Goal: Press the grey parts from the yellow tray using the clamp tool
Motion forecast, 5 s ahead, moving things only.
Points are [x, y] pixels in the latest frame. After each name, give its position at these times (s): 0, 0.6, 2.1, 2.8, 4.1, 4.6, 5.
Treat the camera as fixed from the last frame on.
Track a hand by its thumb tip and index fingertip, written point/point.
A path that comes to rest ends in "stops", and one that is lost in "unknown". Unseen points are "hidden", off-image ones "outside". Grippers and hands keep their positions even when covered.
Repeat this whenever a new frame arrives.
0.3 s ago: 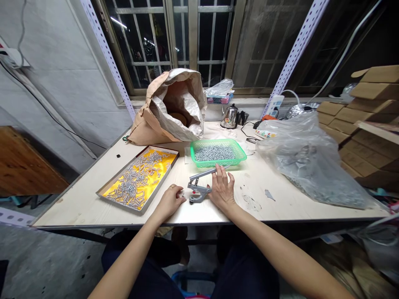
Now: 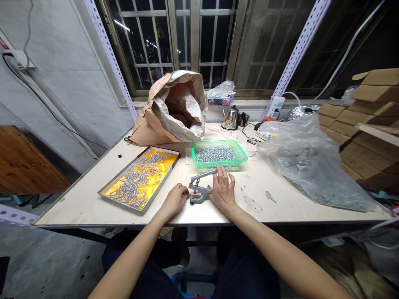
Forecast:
grey metal clamp tool: [201, 190] [202, 190] [202, 191] [201, 188] [215, 199] [215, 198] [212, 196]
small grey part: hidden hidden hidden hidden hidden [190, 191] [203, 202]
left hand: [189, 194]/[190, 196] [195, 192]/[192, 193] [197, 199]/[195, 200] [182, 191]/[185, 193] [150, 165]/[147, 165] [191, 191]/[190, 191] [206, 204]/[204, 205]
right hand: [211, 185]/[213, 172] [211, 185]/[213, 172] [211, 185]/[213, 172] [209, 188]/[211, 187] [223, 194]/[224, 186] [222, 192]/[224, 183] [221, 192]/[222, 181]

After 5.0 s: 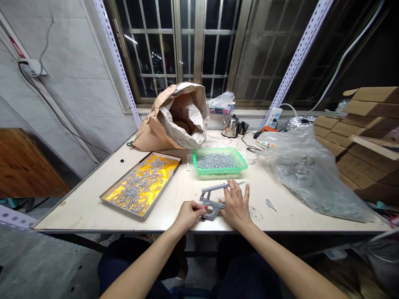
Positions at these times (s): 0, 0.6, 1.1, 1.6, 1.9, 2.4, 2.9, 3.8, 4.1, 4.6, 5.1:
grey metal clamp tool: [213, 203] [212, 208] [210, 208] [208, 210] [209, 206] [204, 196] [214, 205] [214, 207] [213, 205] [209, 205] [207, 207]
small grey part: [204, 209] [204, 216] [202, 216] [202, 217] [199, 210] [193, 207] [189, 180] hidden hidden hidden hidden
small grey part: hidden hidden hidden hidden hidden hidden hidden hidden [184, 185] [201, 211] [201, 216]
left hand: [207, 211]/[205, 212] [207, 219]/[206, 220] [205, 218]/[204, 220] [203, 220]/[201, 224] [200, 208]/[200, 210] [197, 200]/[199, 208] [192, 174]/[193, 179] unknown
right hand: [222, 199]/[223, 188] [220, 203]/[222, 191] [216, 202]/[219, 186] [213, 203]/[218, 185] [219, 204]/[220, 197] [210, 195]/[213, 189] [220, 205]/[222, 192] [222, 206]/[223, 196] [220, 204]/[222, 192] [216, 205]/[220, 192] [217, 201]/[218, 193]

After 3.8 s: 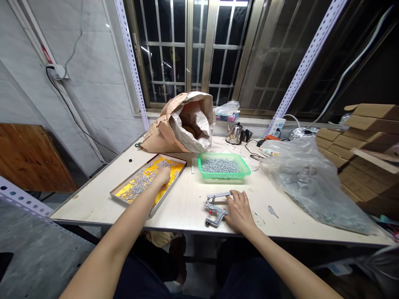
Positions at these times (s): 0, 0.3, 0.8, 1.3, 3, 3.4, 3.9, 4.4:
small grey part: hidden [189, 186] [205, 212] [205, 217] hidden hidden hidden hidden

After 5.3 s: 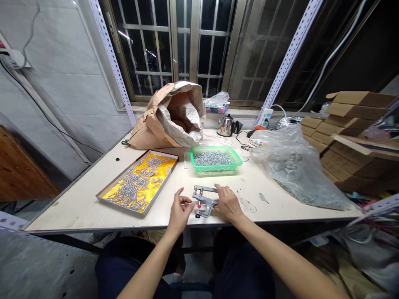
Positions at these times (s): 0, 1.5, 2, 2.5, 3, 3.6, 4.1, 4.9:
grey metal clamp tool: [206, 200] [219, 201] [214, 203] [209, 199] [209, 199] [207, 200] [203, 198] [211, 199]
small grey part: [196, 204] [197, 179] hidden hidden hidden hidden hidden hidden
small grey part: hidden hidden hidden [196, 199] [198, 204] [199, 206] [196, 190] [193, 165]
left hand: [193, 203]/[185, 188] [198, 177]/[199, 180] [158, 173]/[160, 172] [198, 198]/[196, 197] [199, 205]/[193, 190] [199, 208]/[192, 188] [186, 199]/[182, 190] [196, 165]/[194, 164]
right hand: [213, 198]/[215, 191] [225, 203]/[227, 191] [223, 204]/[223, 191] [217, 199]/[220, 183] [216, 200]/[220, 184] [216, 196]/[217, 187] [210, 199]/[214, 198] [220, 199]/[221, 187]

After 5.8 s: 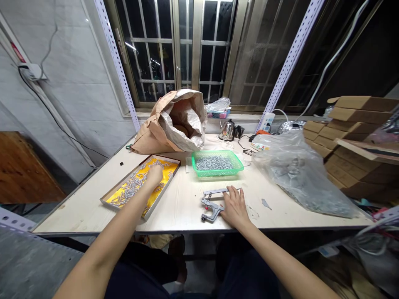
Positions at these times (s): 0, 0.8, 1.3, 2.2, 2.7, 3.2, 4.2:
small grey part: hidden [204, 212] [194, 204] [206, 207] hidden hidden hidden
left hand: [163, 172]/[164, 173] [207, 214]/[205, 214] [196, 203]/[195, 202] [204, 208]/[203, 210] [187, 169]/[187, 165] [190, 166]/[189, 164] [193, 168]/[195, 168]

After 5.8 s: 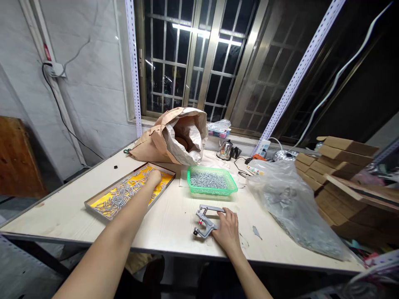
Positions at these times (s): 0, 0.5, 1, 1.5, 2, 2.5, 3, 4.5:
small grey part: hidden hidden hidden hidden hidden [149, 194] [197, 227] [195, 228]

